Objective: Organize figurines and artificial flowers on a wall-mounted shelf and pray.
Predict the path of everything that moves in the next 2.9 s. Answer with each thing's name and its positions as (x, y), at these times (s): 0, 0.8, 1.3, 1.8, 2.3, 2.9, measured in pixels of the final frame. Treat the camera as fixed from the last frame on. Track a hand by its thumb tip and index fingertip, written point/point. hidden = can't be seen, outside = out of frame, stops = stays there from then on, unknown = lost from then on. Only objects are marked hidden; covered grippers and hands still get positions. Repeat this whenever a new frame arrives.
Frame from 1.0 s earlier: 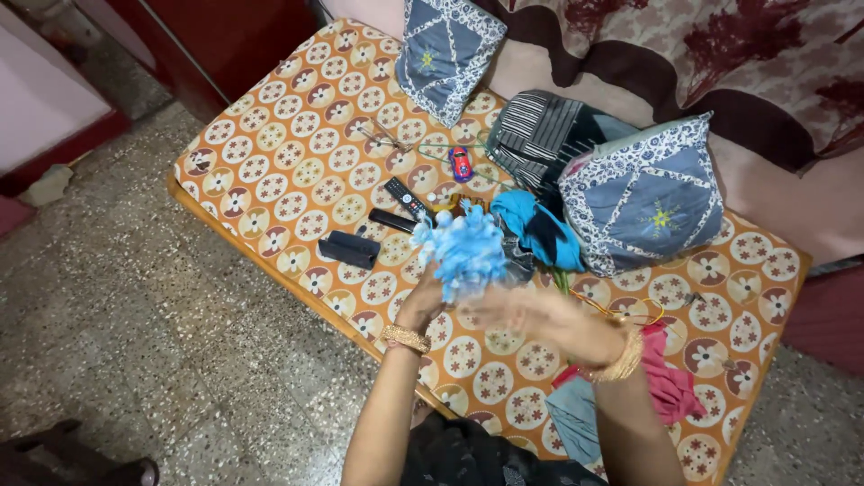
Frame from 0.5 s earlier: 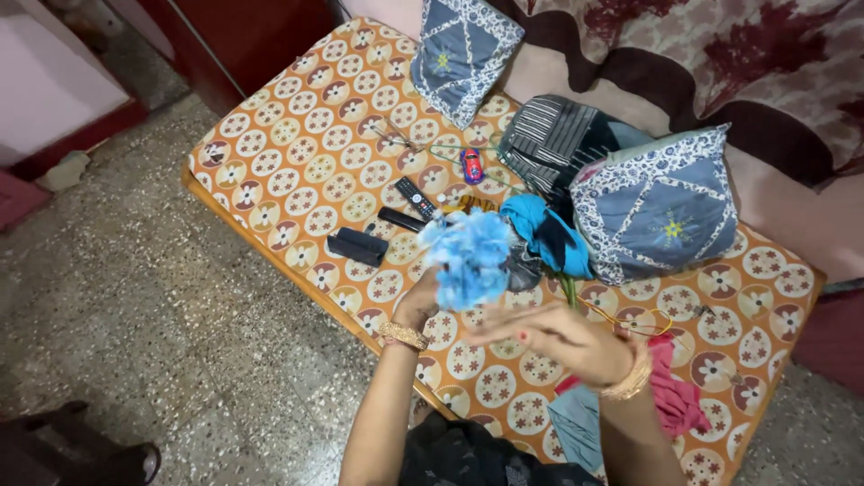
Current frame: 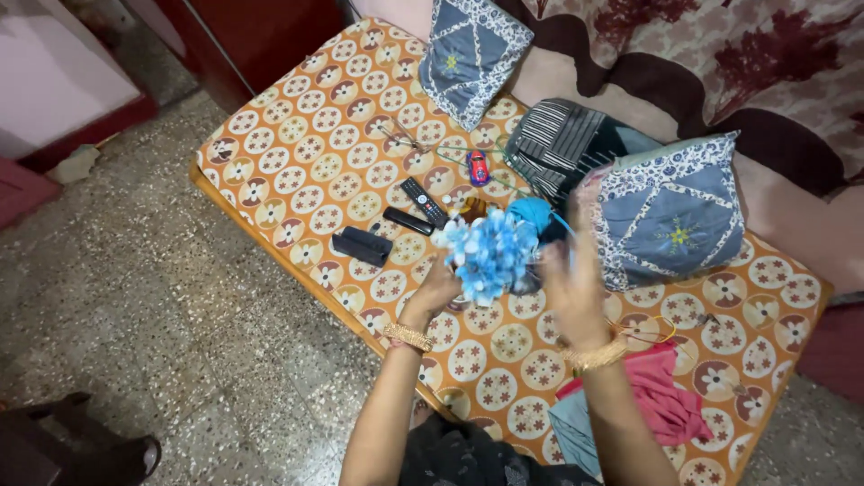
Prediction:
blue artificial flowers in a small pot: (487, 252) (472, 225) (470, 231) (477, 248) (448, 260) (307, 354)
left hand: (482, 280)/(474, 242) (482, 265)/(465, 235) (476, 269)/(461, 234) (486, 286)/(472, 262) (460, 296)/(431, 262) (327, 385)/(301, 361)
right hand: (546, 253)/(560, 211) (457, 380)/(431, 362) (497, 299)/(504, 243) (502, 305)/(516, 255) (460, 310)/(462, 275) (333, 386)/(333, 360)

